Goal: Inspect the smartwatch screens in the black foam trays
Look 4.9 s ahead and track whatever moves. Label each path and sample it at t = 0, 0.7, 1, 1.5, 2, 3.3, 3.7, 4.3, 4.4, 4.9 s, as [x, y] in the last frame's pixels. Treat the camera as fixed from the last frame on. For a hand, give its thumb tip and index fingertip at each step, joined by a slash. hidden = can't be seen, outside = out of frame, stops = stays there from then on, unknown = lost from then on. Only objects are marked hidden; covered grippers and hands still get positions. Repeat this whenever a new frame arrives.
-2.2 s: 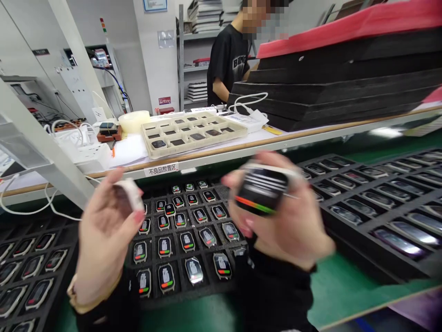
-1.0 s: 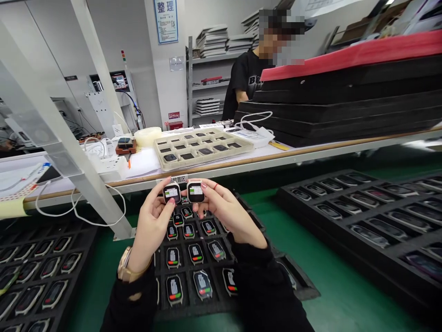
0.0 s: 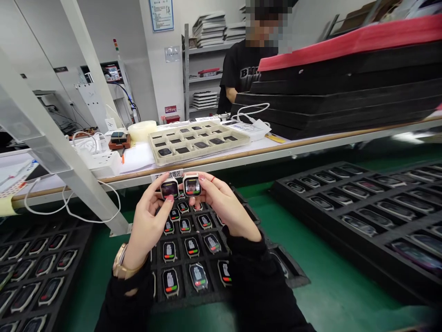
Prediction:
silver square smartwatch: [169, 189] [165, 189] [164, 190] [165, 190] [166, 191] [158, 236] stops
silver square smartwatch: [192, 185] [189, 186] [187, 185] [186, 187] [188, 186] [197, 227] stops
left hand: [174, 195]/[169, 174] [175, 197]/[164, 172] [173, 196]/[164, 173] [166, 190]/[165, 175] [173, 195]/[167, 175] [162, 243]/[159, 227] [169, 201]/[168, 195] [186, 187]/[184, 186] [187, 185]/[184, 186] [184, 184]/[185, 183]
right hand: [196, 176]/[183, 177] [193, 179]/[181, 177] [185, 194]/[178, 175] [185, 193]/[177, 176] [185, 193]/[178, 176] [198, 241]/[194, 217] [206, 191]/[207, 191] unknown

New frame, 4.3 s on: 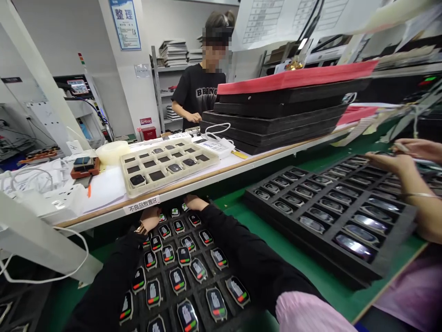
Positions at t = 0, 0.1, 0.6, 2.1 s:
silver square smartwatch: [162, 217] [161, 216] [161, 217] [142, 244]
silver square smartwatch: [185, 207] [185, 207] [184, 217] [167, 237]
left hand: [167, 209]/[164, 208] [167, 208]/[164, 208] [162, 213]/[164, 208] [145, 248]/[139, 220]

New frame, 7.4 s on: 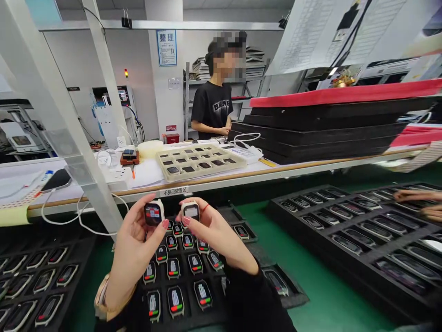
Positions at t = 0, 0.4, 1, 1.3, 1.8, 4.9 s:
silver square smartwatch: [153, 213] [170, 211] [175, 213] [176, 213] [175, 212] hidden
left hand: [168, 219]/[155, 195] [174, 217]/[168, 193] [173, 212]/[170, 194] [171, 212]/[172, 194] [175, 213]/[173, 194] unknown
right hand: [182, 216]/[180, 206] [188, 213]/[181, 197] [191, 208]/[187, 200] [194, 206]/[186, 201] [192, 211]/[183, 199] unknown

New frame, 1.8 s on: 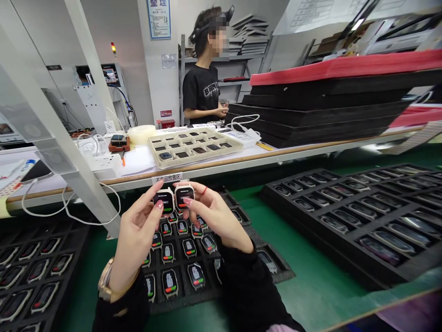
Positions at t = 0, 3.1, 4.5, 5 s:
silver square smartwatch: [184, 196] hidden hidden [188, 186]

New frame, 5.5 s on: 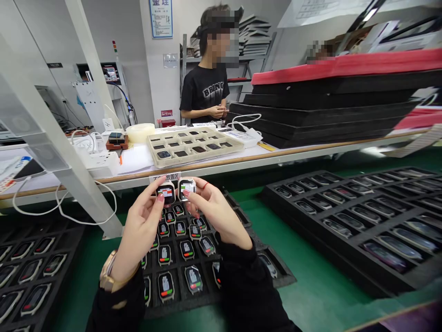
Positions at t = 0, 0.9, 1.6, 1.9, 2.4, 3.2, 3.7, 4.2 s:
silver square smartwatch: [165, 194] [165, 191] [162, 192] [161, 191] [161, 193] [164, 194] [162, 195] [152, 198]
left hand: [165, 196]/[164, 177] [171, 199]/[164, 175] [170, 200]/[160, 174] [169, 199]/[159, 174] [169, 198]/[161, 176] [170, 199]/[165, 177] [169, 194]/[165, 182] [163, 208]/[154, 184]
right hand: [181, 190]/[181, 184] [195, 178]/[184, 181] [188, 189]/[178, 183] [183, 200]/[177, 181] [182, 197]/[175, 180] [183, 196]/[176, 182] [183, 192]/[177, 185] [178, 210]/[176, 180]

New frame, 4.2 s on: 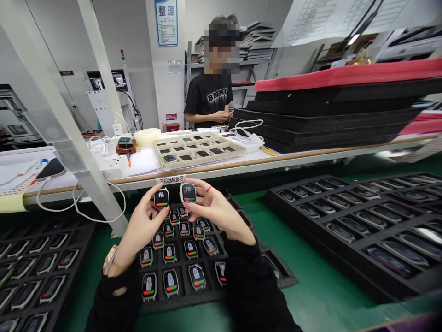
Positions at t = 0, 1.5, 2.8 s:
silver square smartwatch: hidden [194, 201] [156, 217]
left hand: [171, 207]/[162, 185] [144, 214]/[148, 205] [121, 212]/[128, 202]
right hand: [185, 209]/[183, 182] [191, 195]/[192, 197] [150, 221]/[147, 209]

